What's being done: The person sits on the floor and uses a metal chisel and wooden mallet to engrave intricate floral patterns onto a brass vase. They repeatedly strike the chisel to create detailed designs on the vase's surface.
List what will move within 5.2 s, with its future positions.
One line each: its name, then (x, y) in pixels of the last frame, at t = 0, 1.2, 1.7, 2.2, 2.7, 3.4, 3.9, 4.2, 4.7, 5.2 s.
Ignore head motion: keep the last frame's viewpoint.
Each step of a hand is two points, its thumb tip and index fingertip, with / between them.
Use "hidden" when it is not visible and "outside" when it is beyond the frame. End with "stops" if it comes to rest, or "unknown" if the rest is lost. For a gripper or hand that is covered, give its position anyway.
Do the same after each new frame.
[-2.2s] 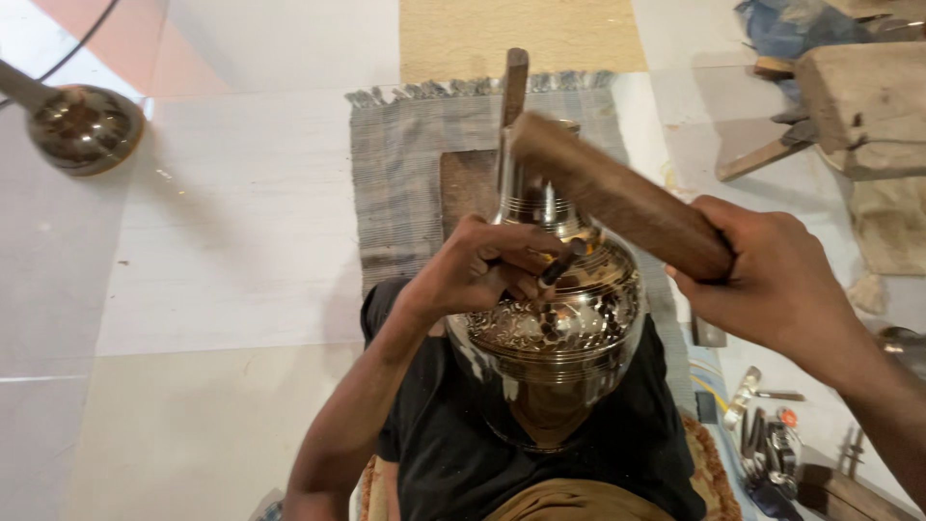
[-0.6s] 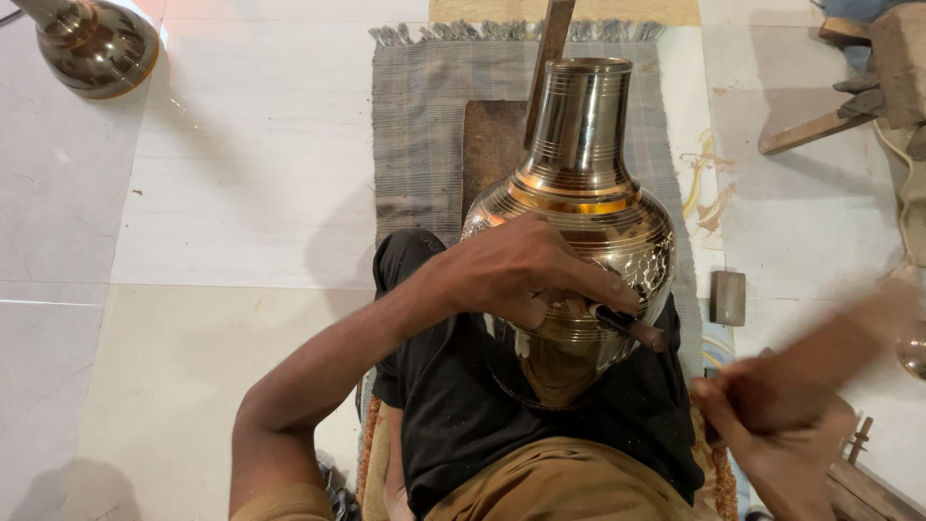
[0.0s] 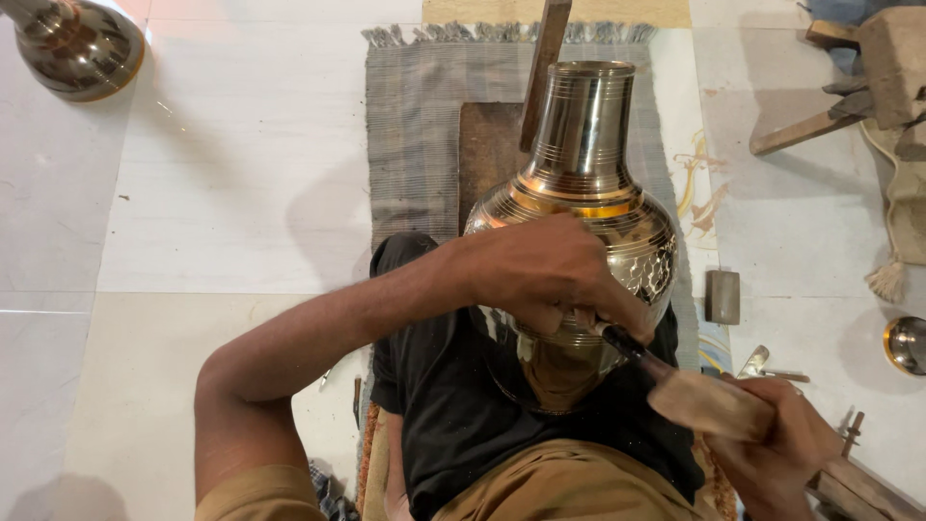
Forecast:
wooden mallet: (716, 408) (804, 342) (805, 373) (871, 416) (730, 365) (723, 344) (855, 358) (750, 366) (710, 360) (621, 385)
metal chisel: (628, 346) (627, 325) (627, 330) (630, 329) (622, 332) (619, 314) (612, 311) (625, 331) (621, 333) (611, 301)
left hand: (579, 330)/(640, 331) (574, 321)/(628, 300) (548, 310)/(629, 305) (546, 311)/(631, 307) (546, 309)/(627, 310) (565, 302)/(645, 299) (547, 299)/(615, 289) (561, 325)/(632, 305) (560, 328)/(629, 312) (556, 322)/(603, 284)
right hand: (735, 419)/(732, 406) (701, 369)/(723, 358) (755, 369)/(781, 355) (747, 375)/(765, 380) (748, 383)/(772, 371) (744, 397)/(764, 374) (753, 365)/(773, 356) (754, 357)/(782, 344) (724, 413)/(739, 376) (575, 462)/(584, 429)

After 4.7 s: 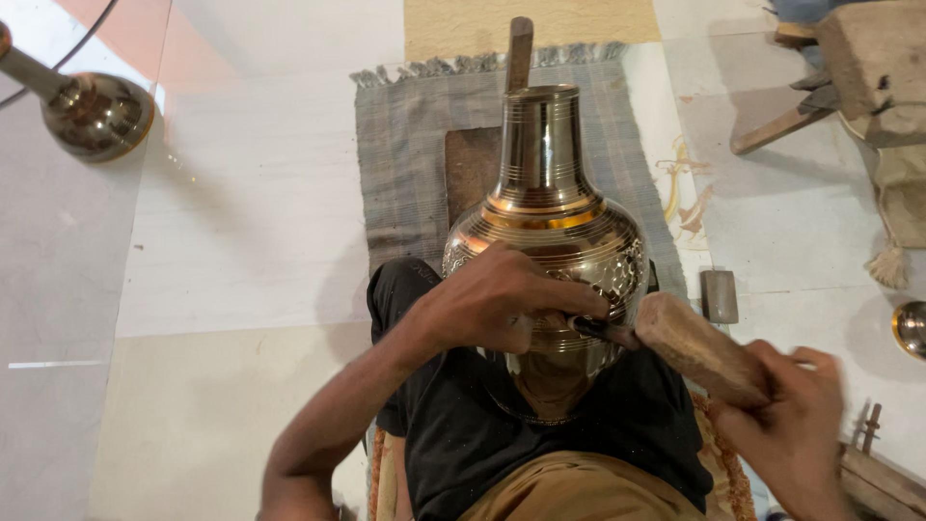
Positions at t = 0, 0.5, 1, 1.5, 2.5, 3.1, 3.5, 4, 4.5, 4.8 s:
wooden mallet: (702, 352) (620, 384) (690, 268) (605, 286) (649, 281) (651, 270) (611, 278) (657, 257) (613, 305) (654, 285)
metal chisel: (596, 329) (580, 298) (576, 300) (574, 303) (570, 309) (576, 312) (578, 307) (580, 302) (574, 298) (570, 296)
left hand: (540, 329)/(600, 307) (533, 323)/(568, 281) (522, 304)/(566, 277) (531, 315)/(555, 292) (506, 316)/(559, 292) (515, 319)/(564, 293) (526, 314)/(563, 276) (533, 326)/(569, 287) (535, 342)/(568, 307) (519, 316)/(554, 273)
right hand: (721, 403)/(730, 365) (580, 466)/(588, 432) (730, 374)/(742, 334) (727, 352)/(732, 315) (713, 371)/(714, 321) (706, 365)/(710, 311) (702, 369)/(705, 325) (712, 350)/(712, 311) (717, 365)/(721, 324) (703, 366)/(719, 341)

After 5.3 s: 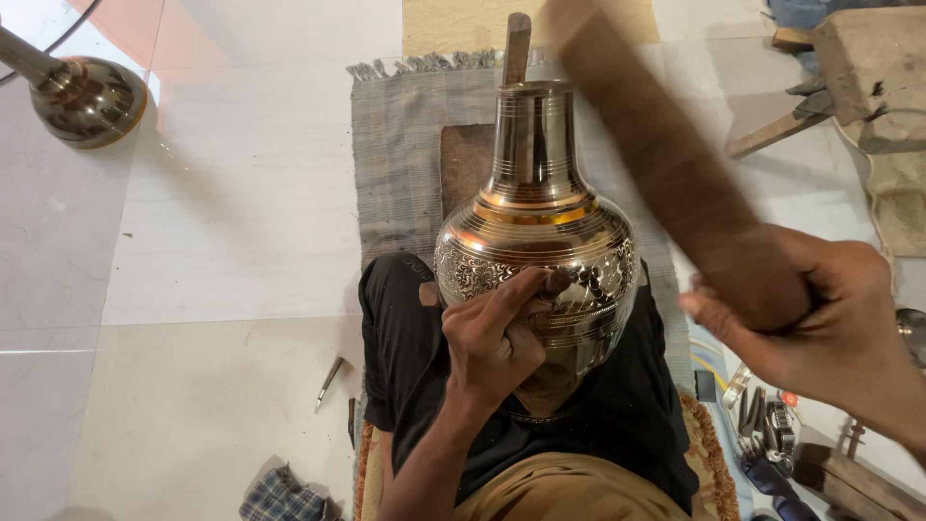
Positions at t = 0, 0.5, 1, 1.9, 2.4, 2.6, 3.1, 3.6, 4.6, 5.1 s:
wooden mallet: (677, 166) (563, 225) (557, 269) (526, 251) (606, 213) (605, 219) (561, 281) (587, 256) (592, 238) (538, 275)
metal chisel: (550, 284) (551, 287) (530, 309) (531, 288) (532, 274) (547, 283) (558, 292) (569, 300) (551, 292) hidden
left hand: (514, 304)/(539, 266) (513, 308)/(537, 269) (500, 310)/(536, 280) (510, 311)/(537, 290) (546, 301)/(535, 256) (543, 294)/(546, 260) (525, 303)/(556, 285) (520, 322)/(564, 284) (531, 295)/(547, 274) (519, 307)/(540, 283)
right hand: (683, 301)/(694, 268) (708, 328)/(710, 279) (703, 333)/(702, 281) (693, 332)/(688, 286) (653, 362)/(662, 335) (653, 376)/(650, 325) (715, 336)/(691, 281) (716, 369)/(704, 308) (705, 325)/(678, 261) (710, 326)/(692, 286)

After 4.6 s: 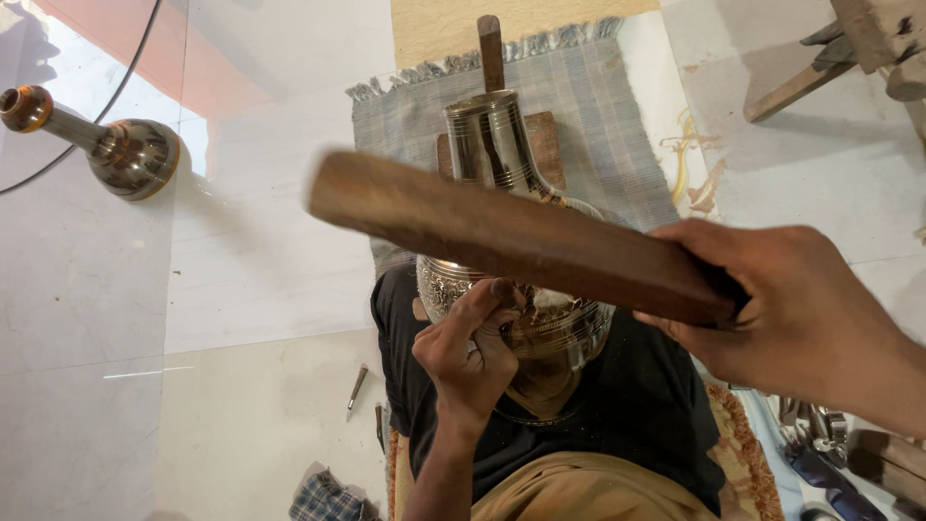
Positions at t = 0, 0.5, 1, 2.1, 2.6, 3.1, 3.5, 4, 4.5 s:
wooden mallet: (528, 242) (483, 282) (445, 272) (405, 259) (495, 233) (482, 291) (475, 263) (476, 223) (394, 256)
metal chisel: (506, 295) hidden hidden hidden (463, 288) (468, 288) (472, 287) (478, 287) hidden
left hand: (489, 299)/(498, 279) (482, 311)/(494, 288) (475, 327)/(495, 293) (478, 324)/(500, 300) (494, 302)/(474, 278) (481, 309)/(489, 292) (484, 306)/(492, 272) (473, 301)/(468, 268) (478, 318)/(465, 273)
right hand: (650, 325)/(620, 257) (662, 323)/(643, 281) (648, 334)/(642, 280) (636, 336)/(622, 276) (585, 319)/(601, 268) (658, 296)/(632, 255) (665, 301)/(653, 261) (636, 288)/(622, 232) (604, 283)/(594, 237)

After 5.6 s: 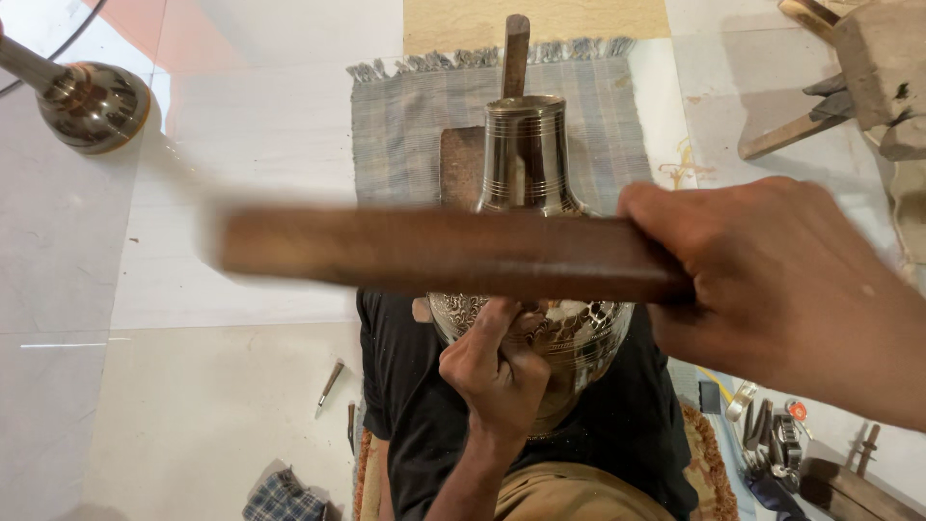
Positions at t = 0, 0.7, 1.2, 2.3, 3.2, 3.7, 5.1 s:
wooden mallet: (456, 255) (499, 284) (668, 174) (523, 281) (546, 275) (533, 234) (579, 276)
metal chisel: hidden hidden (499, 290) hidden (536, 316) hidden (524, 311)
left hand: (508, 335)/(511, 282) (510, 331)/(522, 283) (525, 306)/(520, 288) (505, 306)/(529, 298) (502, 314)/(542, 286) (517, 313)/(532, 276) (509, 315)/(538, 293)
right hand: (688, 307)/(670, 265) (688, 315)/(676, 274) (637, 312)/(651, 290) (700, 330)/(711, 294) (702, 320)/(698, 281) (674, 319)/(678, 277) (705, 329)/(704, 281)

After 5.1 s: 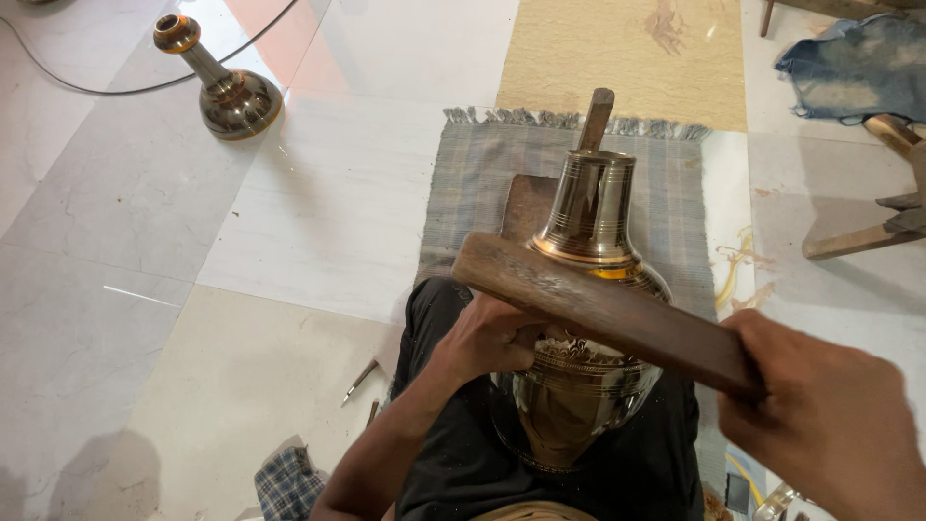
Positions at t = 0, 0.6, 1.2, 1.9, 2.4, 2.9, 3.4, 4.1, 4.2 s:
wooden mallet: (608, 314) (663, 219) (770, 267) (753, 414) (732, 426) outside outside (787, 519) outside
metal chisel: (550, 333) (579, 308) (517, 274) (614, 339) (622, 366) (623, 377) (624, 379) (622, 391) (622, 394)
left hand: (535, 335)/(567, 318) (533, 319)/(568, 294) (535, 299)/(533, 266) (573, 345)/(630, 329) (581, 346)/(641, 349) (565, 339)/(647, 354) (555, 338)/(639, 361) (561, 348)/(641, 371) (568, 347)/(641, 374)
right hand: (721, 390)/(727, 343) (729, 356)/(734, 315) (666, 389)/(678, 370) (680, 464)/(700, 456) (687, 469)/(709, 459) (764, 505)/(764, 510) outside/(795, 513) outside outside

